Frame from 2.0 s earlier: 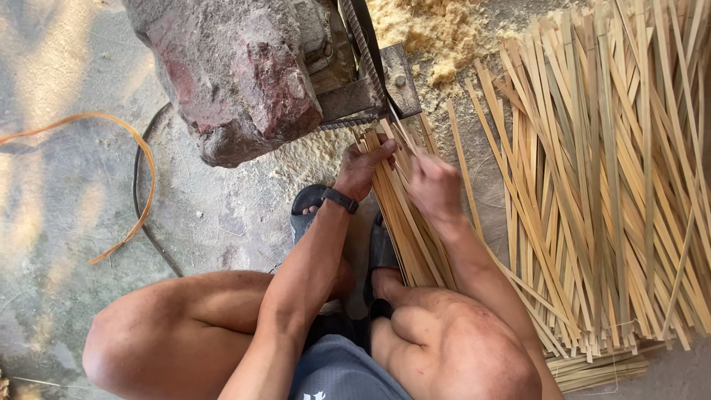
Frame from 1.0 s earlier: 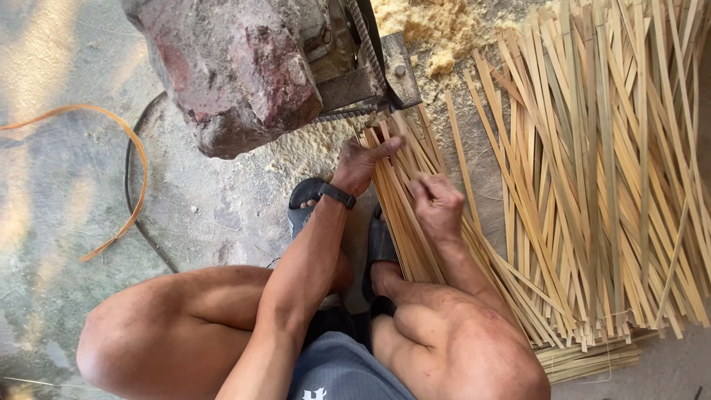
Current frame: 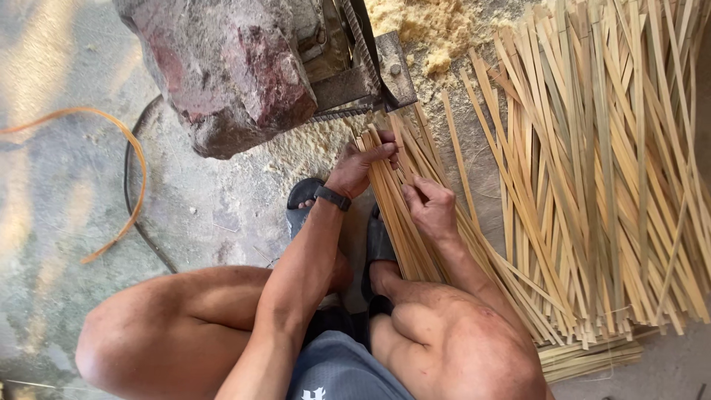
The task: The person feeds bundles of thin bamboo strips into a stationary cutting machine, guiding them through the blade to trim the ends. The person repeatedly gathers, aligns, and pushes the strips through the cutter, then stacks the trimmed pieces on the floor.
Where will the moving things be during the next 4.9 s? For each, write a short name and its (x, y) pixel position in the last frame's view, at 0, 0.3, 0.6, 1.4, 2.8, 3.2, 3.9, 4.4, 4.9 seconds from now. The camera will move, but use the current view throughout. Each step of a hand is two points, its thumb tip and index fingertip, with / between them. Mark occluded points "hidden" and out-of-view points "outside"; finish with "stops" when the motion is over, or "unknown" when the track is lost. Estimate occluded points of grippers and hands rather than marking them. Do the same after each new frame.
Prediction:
thin bamboo strip: (414, 193) (422, 163) (405, 142) hidden hidden hidden hidden hidden hidden
left hand: (388, 147)/(393, 137) (382, 148)/(386, 137) (386, 142)/(386, 141) (385, 138)/(385, 131) (384, 137)/(385, 131) (390, 138)/(388, 132) (384, 143)/(385, 138) (380, 138)/(378, 132) (389, 137)/(389, 128)
right hand: (403, 183)/(409, 171) (419, 165)/(419, 160) (393, 122)/(391, 133) (393, 124)/(396, 116) (395, 125)/(397, 120) (405, 181)/(410, 169) (409, 183)/(417, 167) (399, 135)/(400, 126) (408, 172)/(408, 167)

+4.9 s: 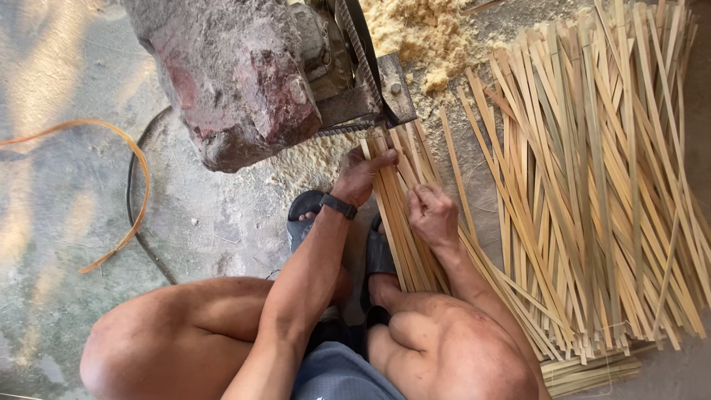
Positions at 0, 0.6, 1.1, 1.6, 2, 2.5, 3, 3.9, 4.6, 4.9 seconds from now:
thin bamboo strip: hidden (426, 175) (408, 158) hidden hidden hidden hidden hidden hidden hidden
thin bamboo strip: hidden hidden hidden (418, 192) (409, 153) hidden hidden hidden hidden hidden
right hand: (410, 188)/(410, 184) (424, 173)/(428, 166) (400, 144)/(400, 141) (413, 189)/(412, 182) (400, 138)/(401, 134) (416, 189)/(416, 182) (415, 168)/(419, 160) (421, 179)/(422, 171) (397, 147)/(400, 142) (424, 196)/(432, 180)

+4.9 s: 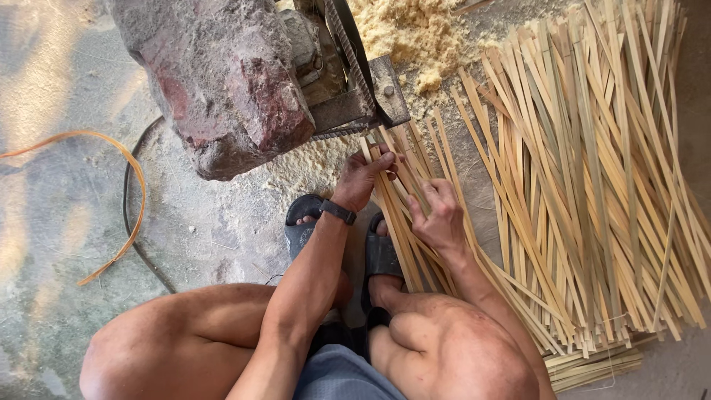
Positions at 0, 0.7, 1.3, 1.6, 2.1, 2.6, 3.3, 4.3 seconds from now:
thin bamboo strip: hidden hidden (413, 207) (412, 168) hidden hidden hidden hidden
left hand: (388, 155)/(391, 152) (386, 163)/(387, 154) (390, 159)/(389, 156) (386, 173)/(387, 156) (391, 155)/(391, 151) (382, 158)/(382, 152) (386, 174)/(388, 162) (377, 157)/(383, 149)
right hand: (418, 195)/(426, 179) (395, 151)/(398, 144) (412, 205)/(413, 193) (404, 160)/(402, 161) (414, 201)/(427, 184) (393, 147)/(395, 142) (396, 150)/(397, 149) (395, 146)/(394, 158)

